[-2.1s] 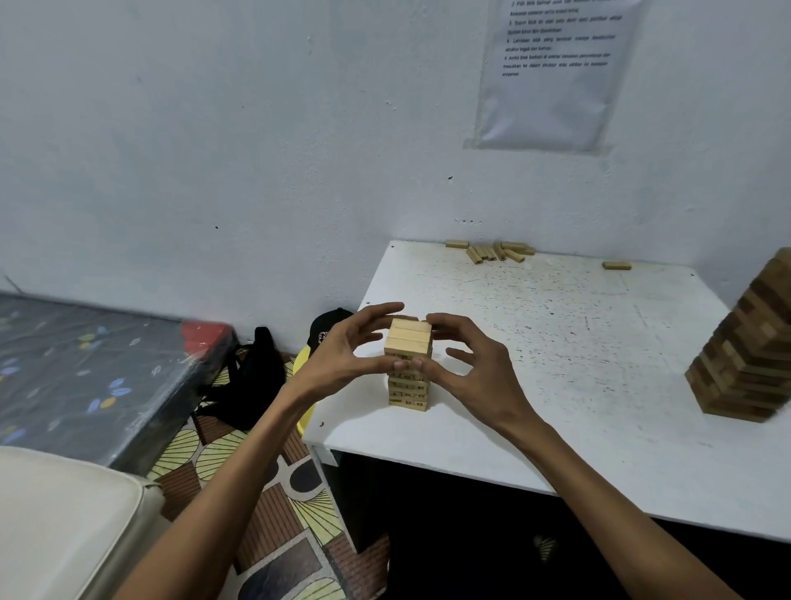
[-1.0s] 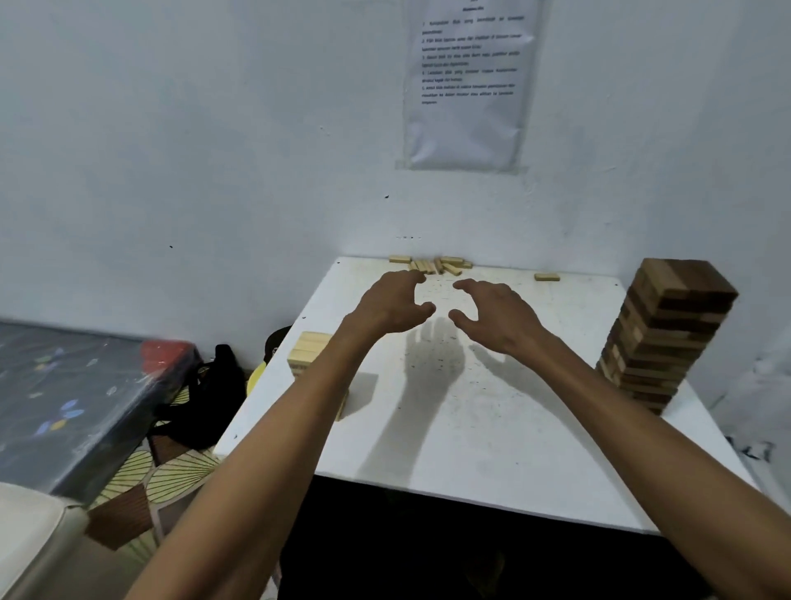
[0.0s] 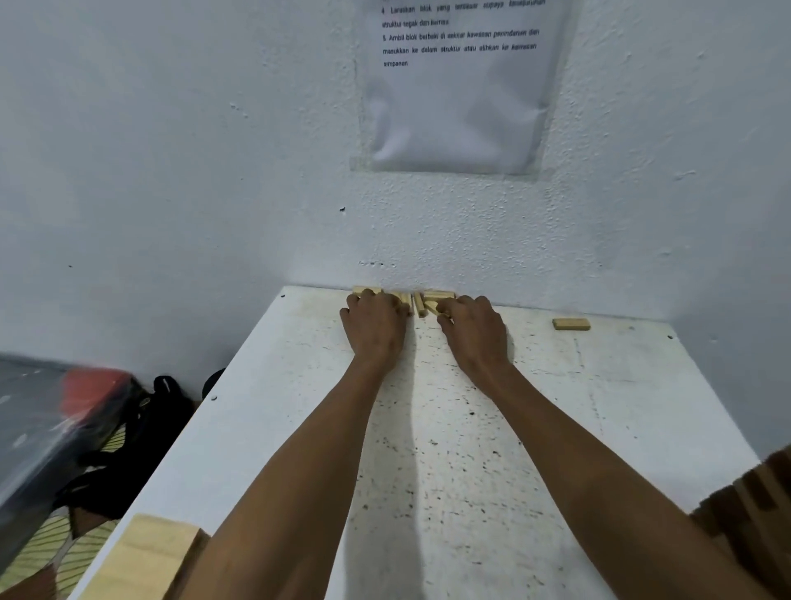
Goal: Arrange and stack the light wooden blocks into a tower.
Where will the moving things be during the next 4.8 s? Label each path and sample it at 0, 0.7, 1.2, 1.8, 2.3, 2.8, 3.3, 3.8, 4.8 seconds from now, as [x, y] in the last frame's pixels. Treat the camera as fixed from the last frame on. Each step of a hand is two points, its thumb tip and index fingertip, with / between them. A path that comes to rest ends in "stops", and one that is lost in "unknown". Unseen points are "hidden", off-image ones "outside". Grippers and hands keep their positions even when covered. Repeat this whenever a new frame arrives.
row of light wooden blocks: [418, 304] [428, 353] [441, 527] [435, 595] outside [442, 598] outside outside [114, 583]
left hand: [398, 301]/[392, 306] [398, 360]/[400, 354] [417, 532]/[416, 509] outside/[412, 546] outside/[421, 528] outside/[430, 542] outside/[441, 589] outside outside/[118, 532]
right hand: [445, 315]/[444, 313] [472, 367]/[468, 357] [496, 579]/[484, 550] outside/[470, 558] outside/[446, 559] outside/[451, 562] outside outside outside/[128, 574]

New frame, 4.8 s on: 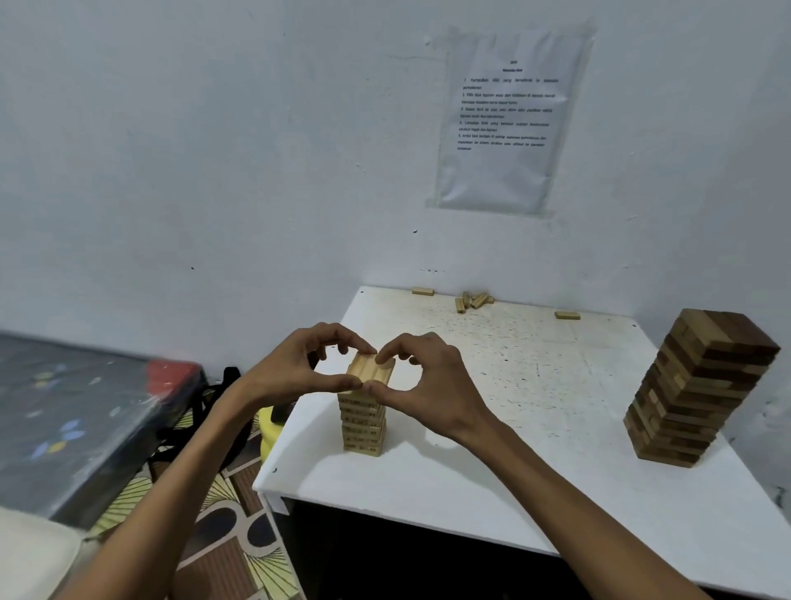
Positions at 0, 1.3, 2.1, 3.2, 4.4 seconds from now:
row of light wooden blocks: hidden hidden hidden [484, 305] [458, 303]
left hand: [358, 382]/[367, 351] [350, 387]/[355, 340] [349, 389]/[352, 342] [467, 331]/[453, 305] [434, 289]/[422, 291]
right hand: [368, 389]/[379, 362] [359, 393]/[371, 361] [358, 394]/[372, 361] [495, 334]/[493, 311] [459, 310]/[462, 303]

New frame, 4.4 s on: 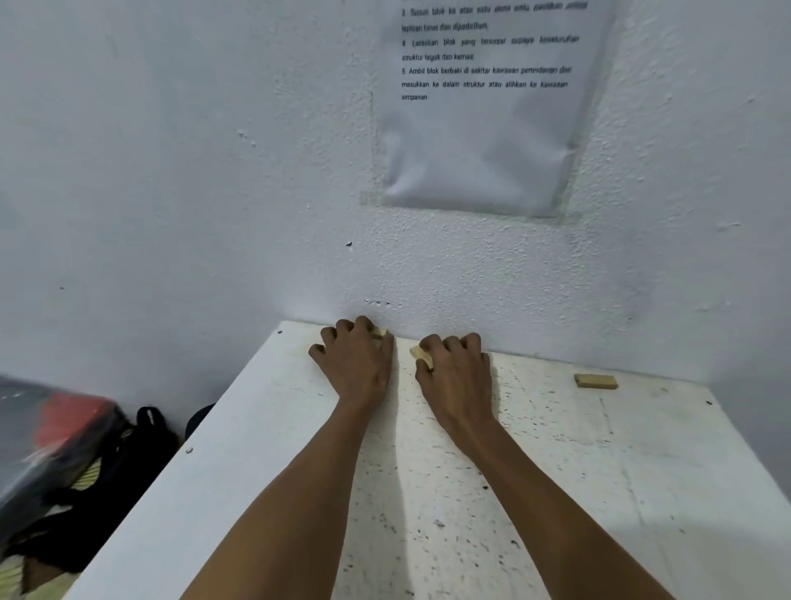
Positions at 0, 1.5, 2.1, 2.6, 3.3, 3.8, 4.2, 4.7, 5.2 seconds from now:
row of light wooden blocks: [421, 355] outside outside outside outside outside outside outside outside
single light wooden block: [378, 332] outside hidden hidden hidden hidden hidden hidden hidden
left hand: [386, 331]/[371, 331] outside outside outside outside outside outside outside outside
right hand: [422, 366]/[428, 355] outside outside outside outside outside outside outside outside

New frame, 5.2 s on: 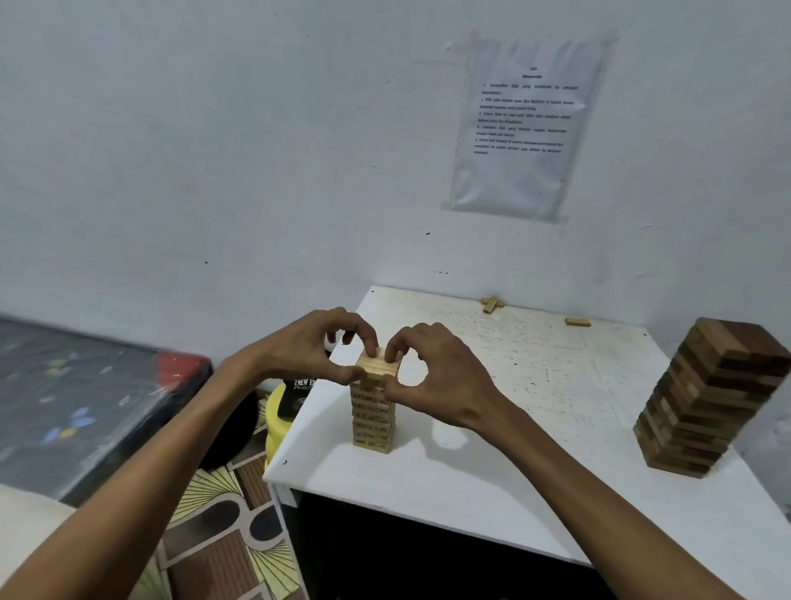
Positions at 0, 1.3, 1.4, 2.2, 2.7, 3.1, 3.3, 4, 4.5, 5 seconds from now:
row of light wooden blocks: [492, 303] [492, 303] [492, 303] [492, 303] [492, 303] [492, 303] [495, 304] [504, 306] [511, 307] [518, 389]
single light wooden block: [577, 322] [577, 322] [577, 322] [577, 322] [577, 322] [577, 322] [574, 323] [563, 328] [552, 332] [541, 405]
left hand: [361, 373]/[375, 350] [355, 380]/[368, 355] [354, 383]/[368, 352] [451, 341]/[454, 321] [513, 353]/[508, 328] [521, 327]/[513, 307] [508, 313]/[504, 296] [496, 308]/[495, 304] [502, 307]/[503, 307] [518, 388]/[515, 388]
right hand: [384, 384]/[389, 362] [379, 391]/[387, 366] [378, 389]/[392, 360] [477, 381]/[481, 347] [539, 356]/[548, 334] [554, 334]/[566, 323] [564, 325]/[573, 318] [560, 337]/[571, 337] [550, 342]/[558, 341] [543, 418]/[546, 411]

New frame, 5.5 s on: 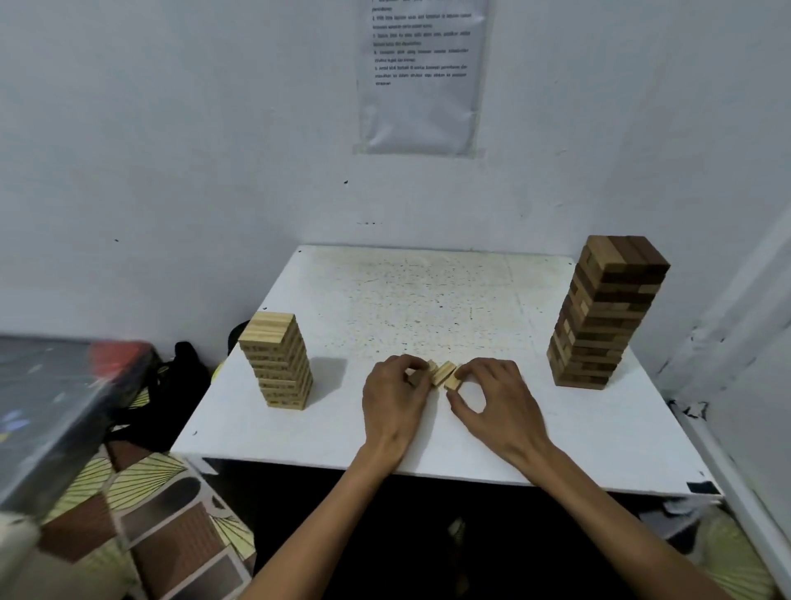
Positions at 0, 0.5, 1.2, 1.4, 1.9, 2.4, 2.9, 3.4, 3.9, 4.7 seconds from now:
row of light wooden blocks: [441, 374] [432, 374] [434, 368] [436, 369] [439, 368] [441, 362] [404, 326] [311, 306] [259, 319] [263, 321]
left hand: [429, 368]/[428, 368] [401, 384]/[422, 366] [426, 378]/[429, 347] [431, 381]/[432, 351] [433, 380]/[436, 360] [434, 374]/[436, 357] [394, 340]/[396, 326] [305, 319]/[306, 302] [245, 333]/[263, 299] [248, 330]/[267, 294]
right hand: [454, 394]/[460, 383] [457, 391]/[448, 376] [443, 389]/[444, 358] [441, 390]/[444, 360] [443, 384]/[445, 358] [448, 374]/[450, 357] [413, 340]/[413, 321] [317, 321]/[322, 304] [259, 335]/[268, 302] [265, 336]/[272, 303]

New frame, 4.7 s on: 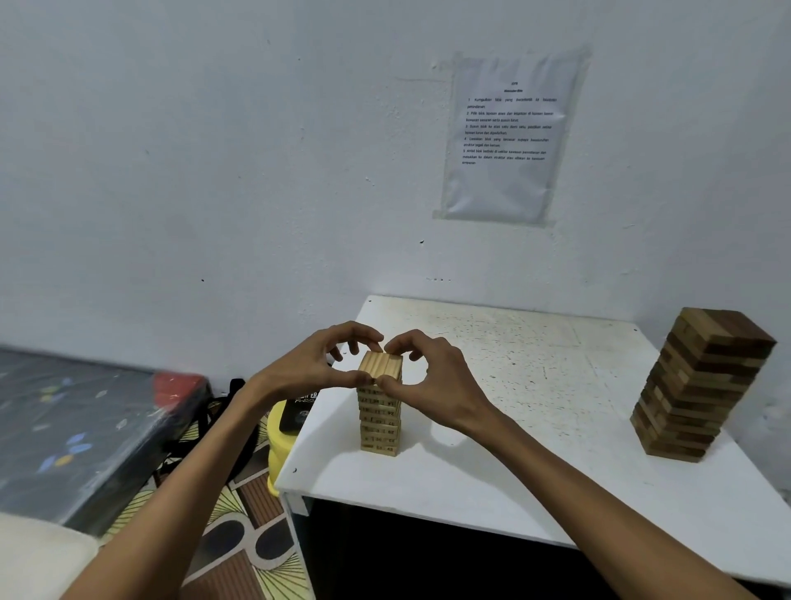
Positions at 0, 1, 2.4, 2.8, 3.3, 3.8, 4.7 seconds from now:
light wooden block tower: [381, 411] [381, 411] [379, 402] [379, 402] [414, 384] [464, 341] [471, 322]
left hand: [369, 374]/[380, 341] [349, 389]/[358, 358] [368, 450]/[366, 397] [371, 451]/[368, 397] [406, 430]/[395, 362] [455, 378]/[436, 346] [454, 324]/[440, 309]
right hand: [383, 380]/[389, 350] [400, 410]/[415, 366] [385, 454]/[404, 403] [387, 451]/[405, 403] [419, 430]/[440, 376] [467, 380]/[486, 345] [495, 331]/[499, 317]

